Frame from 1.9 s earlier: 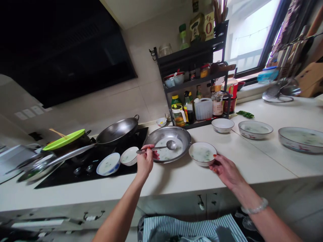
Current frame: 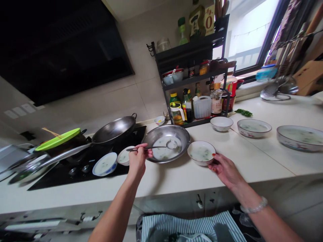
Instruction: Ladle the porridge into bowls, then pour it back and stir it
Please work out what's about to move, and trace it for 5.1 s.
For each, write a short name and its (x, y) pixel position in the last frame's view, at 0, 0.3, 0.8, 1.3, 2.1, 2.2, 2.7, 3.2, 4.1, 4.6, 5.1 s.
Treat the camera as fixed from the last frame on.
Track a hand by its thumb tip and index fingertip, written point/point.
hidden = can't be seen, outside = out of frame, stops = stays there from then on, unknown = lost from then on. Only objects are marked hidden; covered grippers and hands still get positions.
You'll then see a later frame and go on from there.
metal ladle: (153, 147) (159, 145) (180, 155) (163, 147) (155, 153) (154, 153) (153, 152) (152, 151) (156, 146) (174, 146) (184, 155)
left hand: (145, 146)/(147, 144) (149, 145)/(150, 142) (172, 158)/(178, 156) (152, 149)/(156, 148) (146, 151)/(147, 150) (145, 151)/(146, 149) (144, 150)/(146, 149) (143, 149)/(145, 148) (145, 145)/(147, 143) (164, 142)/(165, 143) (176, 162)/(183, 160)

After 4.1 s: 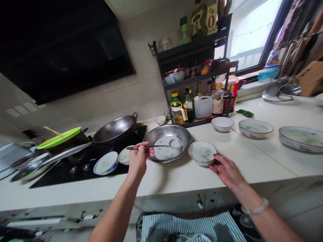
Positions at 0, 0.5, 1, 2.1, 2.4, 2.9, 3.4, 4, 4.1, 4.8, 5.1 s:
metal ladle: (156, 146) (175, 146) (185, 155) (163, 148) (163, 148) (157, 148) (155, 147) (157, 144) (159, 142) (187, 156) (170, 146)
left hand: (146, 145)/(148, 143) (165, 142)/(166, 142) (177, 162)/(184, 160) (162, 147)/(162, 147) (158, 147)/(159, 146) (148, 147)/(150, 145) (146, 144)/(148, 143) (148, 141)/(149, 140) (150, 140)/(151, 139) (182, 165)/(188, 163) (157, 147)/(161, 146)

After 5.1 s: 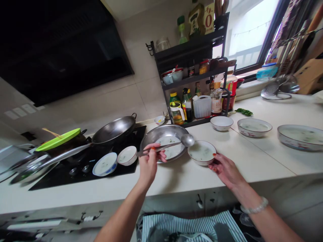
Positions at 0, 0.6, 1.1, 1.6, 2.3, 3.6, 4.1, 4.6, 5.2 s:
metal ladle: (169, 146) (153, 151) (153, 151) (152, 149) (152, 148) (184, 153) (151, 148) (150, 156) (147, 153)
left hand: (155, 148)/(159, 146) (150, 151)/(150, 150) (144, 149)/(146, 148) (143, 148)/(144, 146) (142, 146)/(144, 144) (177, 159)/(183, 158) (143, 147)/(145, 146) (143, 154)/(145, 153) (139, 152)/(140, 150)

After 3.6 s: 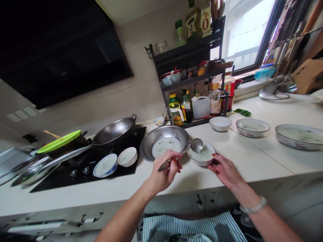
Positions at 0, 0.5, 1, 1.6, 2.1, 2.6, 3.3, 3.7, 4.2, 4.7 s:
metal ladle: (183, 153) (150, 149) (150, 156) (147, 154) (147, 152) (153, 146) (183, 148) (160, 143) (149, 150) (150, 151)
left hand: (175, 159)/(182, 158) (143, 148)/(145, 147) (143, 154)/(144, 154) (139, 153)/(140, 151) (138, 151)/(140, 149) (143, 145)/(145, 142) (177, 152)/(181, 151) (149, 144)/(151, 142) (146, 151)/(147, 150) (140, 149)/(142, 148)

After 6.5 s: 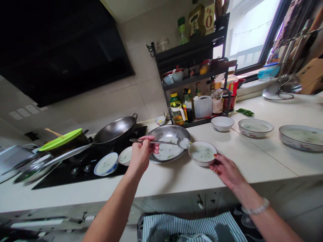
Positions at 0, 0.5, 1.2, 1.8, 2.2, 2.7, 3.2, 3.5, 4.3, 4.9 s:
metal ladle: (163, 143) (187, 149) (152, 148) (154, 150) (152, 150) (152, 147) (165, 143) (184, 149) (147, 151) (140, 157)
small white bowl with dark rim: (202, 153) (203, 154) (203, 153) (203, 153) (203, 153) (203, 153) (203, 153) (203, 153) (204, 152) (206, 139)
left hand: (152, 139)/(154, 137) (183, 157)/(187, 155) (148, 148)/(149, 147) (145, 148)/(147, 147) (143, 148)/(144, 147) (144, 145)/(145, 143) (154, 139)/(156, 138) (177, 152)/(180, 151) (138, 152)/(140, 150) (132, 158)/(135, 157)
right hand: (213, 155)/(212, 156) (214, 155)/(213, 156) (213, 155)/(213, 155) (214, 155)/(212, 155) (213, 155)/(212, 155) (213, 155)/(212, 155) (213, 155)/(212, 156) (213, 155)/(212, 155) (213, 154)/(213, 155) (211, 143)/(214, 141)

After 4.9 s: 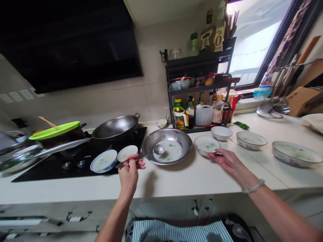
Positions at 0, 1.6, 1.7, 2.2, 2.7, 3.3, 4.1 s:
metal ladle: (143, 157) (146, 154) (146, 154) (147, 155) (154, 156) (175, 162) (184, 162)
small white bowl with dark rim: (207, 146) (200, 133) stops
empty white bowl with dark rim: (222, 133) (222, 132) (221, 132) (222, 138) (210, 151) stops
left hand: (135, 157)/(137, 156) (137, 154)/(139, 153) (137, 154)/(139, 153) (138, 154)/(140, 153) (153, 157)/(156, 154) (174, 170)/(181, 164) (156, 155)/(155, 154)
right hand: (212, 150)/(215, 148) (216, 133)/(218, 132) (222, 134)/(223, 133) (224, 142)/(225, 139) (221, 152)/(222, 147) (181, 170)/(171, 159) (188, 168)/(183, 166)

